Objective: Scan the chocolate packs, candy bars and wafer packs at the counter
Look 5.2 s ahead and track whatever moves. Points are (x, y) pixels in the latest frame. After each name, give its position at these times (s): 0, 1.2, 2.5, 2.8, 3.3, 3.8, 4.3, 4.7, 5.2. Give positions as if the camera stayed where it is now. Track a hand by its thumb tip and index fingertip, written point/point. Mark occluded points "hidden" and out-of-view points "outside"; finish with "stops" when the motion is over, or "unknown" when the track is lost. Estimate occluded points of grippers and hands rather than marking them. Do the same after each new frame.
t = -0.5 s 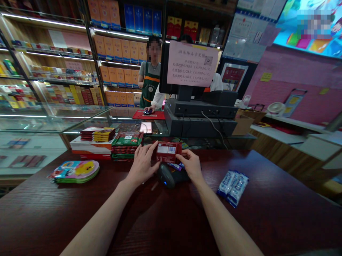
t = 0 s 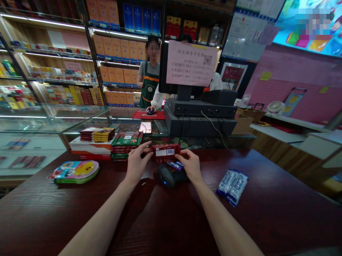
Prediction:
red and teal chocolate pack: (166, 151) (165, 151) (168, 146) (165, 145) (157, 140) (137, 136) (128, 134) stops
left hand: (152, 152)/(151, 142) (150, 155)/(153, 154) (155, 159)/(158, 146) (154, 156)/(157, 145) (147, 151)/(149, 139) (127, 146)/(129, 136) (116, 142)/(120, 134) stops
right hand: (176, 154)/(177, 155) (182, 156)/(178, 153) (177, 158)/(180, 145) (174, 157)/(177, 145) (168, 152)/(168, 140) (148, 146)/(149, 134) (137, 144)/(139, 132) (135, 142)/(138, 132) (135, 141)/(139, 133)

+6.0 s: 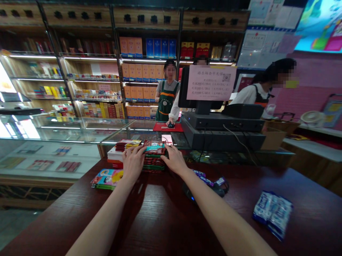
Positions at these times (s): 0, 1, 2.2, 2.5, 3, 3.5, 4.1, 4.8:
purple candy bar: hidden hidden (199, 173) (199, 173) (199, 173) (199, 172) (196, 165) (189, 165)
left hand: (144, 154)/(147, 148) (153, 156)/(158, 150) (186, 171)/(191, 166) (188, 172)/(193, 168) (188, 173)/(194, 168) (187, 173)/(193, 167) (188, 166)/(187, 158) (180, 168)/(183, 163)
right hand: (162, 156)/(163, 144) (174, 161)/(175, 149) (210, 174)/(208, 165) (211, 176)/(208, 170) (207, 175)/(205, 172) (207, 175)/(204, 168) (206, 173)/(202, 162) (201, 175)/(196, 164)

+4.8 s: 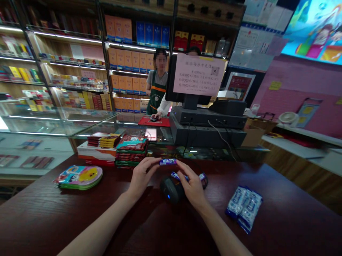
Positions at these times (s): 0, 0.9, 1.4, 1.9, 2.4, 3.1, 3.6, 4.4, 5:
purple candy bar: (168, 161) (170, 171) (168, 174) (161, 171) (160, 171) (159, 170) (159, 170) (160, 170) (164, 171)
left hand: (157, 165)/(161, 160) (163, 174)/(164, 170) (160, 174)/(161, 172) (153, 171)/(154, 169) (152, 171)/(154, 169) (152, 170)/(154, 168) (152, 169)/(154, 168) (153, 170)/(154, 167) (155, 171)/(157, 168)
right hand: (179, 172)/(175, 161) (179, 171)/(177, 170) (176, 176)/(173, 174) (181, 194)/(176, 181) (182, 197)/(175, 184) (182, 197)/(176, 183) (182, 197)/(177, 183) (181, 206)/(174, 188) (177, 174)/(172, 170)

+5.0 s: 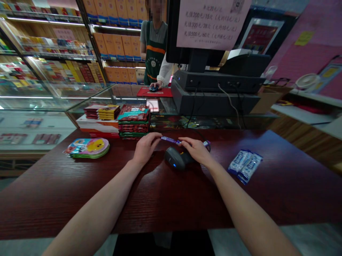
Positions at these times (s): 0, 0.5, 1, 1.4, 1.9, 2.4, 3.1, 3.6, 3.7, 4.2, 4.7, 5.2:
purple candy bar: (169, 139) (172, 138) (173, 137) (168, 137) (149, 136) (135, 137) (135, 140) stops
left hand: (160, 139)/(162, 137) (163, 139)/(166, 137) (163, 140)/(166, 137) (162, 138)/(160, 134) (142, 137)/(140, 135) (128, 138)/(126, 136) (126, 144)/(128, 139) (127, 145)/(128, 139) (126, 145)/(128, 140) (126, 144)/(126, 140) (126, 139)/(128, 138) (141, 137)/(143, 135)
right hand: (182, 141)/(177, 138) (181, 141)/(176, 137) (179, 142)/(180, 137) (175, 139)/(175, 134) (158, 138)/(154, 137) (141, 142)/(138, 138) (141, 147)/(140, 138) (141, 147)/(140, 137) (141, 147)/(140, 137) (141, 147)/(141, 138) (149, 139)/(146, 131) (174, 137)/(169, 130)

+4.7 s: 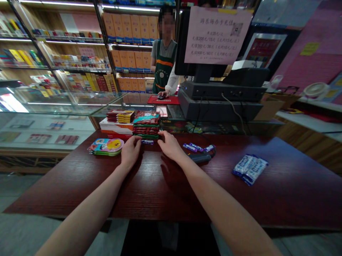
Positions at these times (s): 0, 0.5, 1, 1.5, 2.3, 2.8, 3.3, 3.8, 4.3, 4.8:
purple candy bar: (190, 148) (190, 148) (190, 148) (190, 148) (191, 147) (186, 143) (184, 139) (184, 139) (184, 141) (178, 138)
left hand: (140, 140)/(142, 139) (153, 138)/(154, 136) (170, 138)/(172, 134) (181, 141)/(185, 137) (183, 146)/(184, 143) (179, 141)/(180, 139) (176, 139)/(177, 137) (177, 138)/(178, 136) (176, 141)/(178, 139) (171, 138)/(172, 137)
right hand: (160, 140)/(157, 134) (182, 139)/(178, 133) (199, 141)/(195, 135) (203, 145)/(199, 141) (201, 146)/(198, 146) (194, 147)/(191, 141) (190, 144)/(189, 139) (189, 144)/(188, 141) (190, 145)/(187, 142) (195, 147)/(190, 143)

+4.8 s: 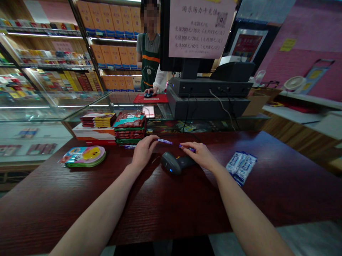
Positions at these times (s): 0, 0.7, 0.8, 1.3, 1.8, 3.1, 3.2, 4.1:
black handheld barcode scanner: (176, 164) (176, 163) (175, 162) (176, 158) (178, 154) (177, 162) stops
right hand: (184, 149)/(179, 145) (183, 170)/(175, 154) (183, 170)/(174, 155) (183, 165)/(177, 154) (183, 163)/(179, 151) (185, 170)/(178, 158) (185, 170)/(178, 158) (181, 148)/(176, 144)

